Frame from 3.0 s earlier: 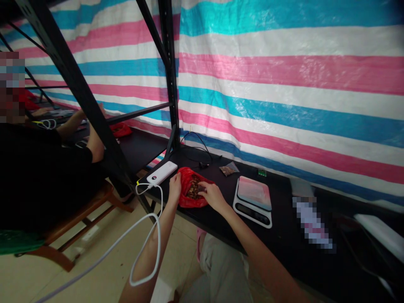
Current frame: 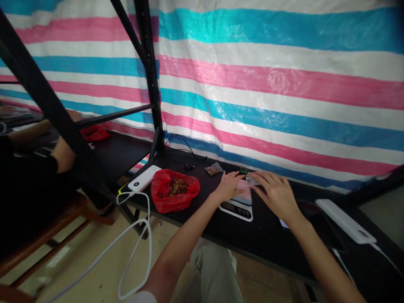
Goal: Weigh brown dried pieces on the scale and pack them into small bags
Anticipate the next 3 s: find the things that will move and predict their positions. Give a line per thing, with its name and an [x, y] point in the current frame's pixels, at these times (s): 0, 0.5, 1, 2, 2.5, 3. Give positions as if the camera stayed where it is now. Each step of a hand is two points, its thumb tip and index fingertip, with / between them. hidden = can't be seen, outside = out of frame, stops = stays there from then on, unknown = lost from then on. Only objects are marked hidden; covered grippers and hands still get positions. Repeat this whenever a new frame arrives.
small clear scoop cup: [252, 179] [184, 180] [183, 184] [179, 190] [220, 186] [261, 190]
left hand: [244, 191]/[245, 176] [158, 203]/[144, 200] [170, 199]/[159, 195] [155, 200]/[154, 195] [185, 211]/[183, 200] [250, 199]/[248, 182]
right hand: [253, 185]/[249, 174] [187, 181]/[182, 179] [186, 187]/[183, 186] [179, 195]/[179, 186] [219, 191]/[220, 180] [258, 192]/[259, 184]

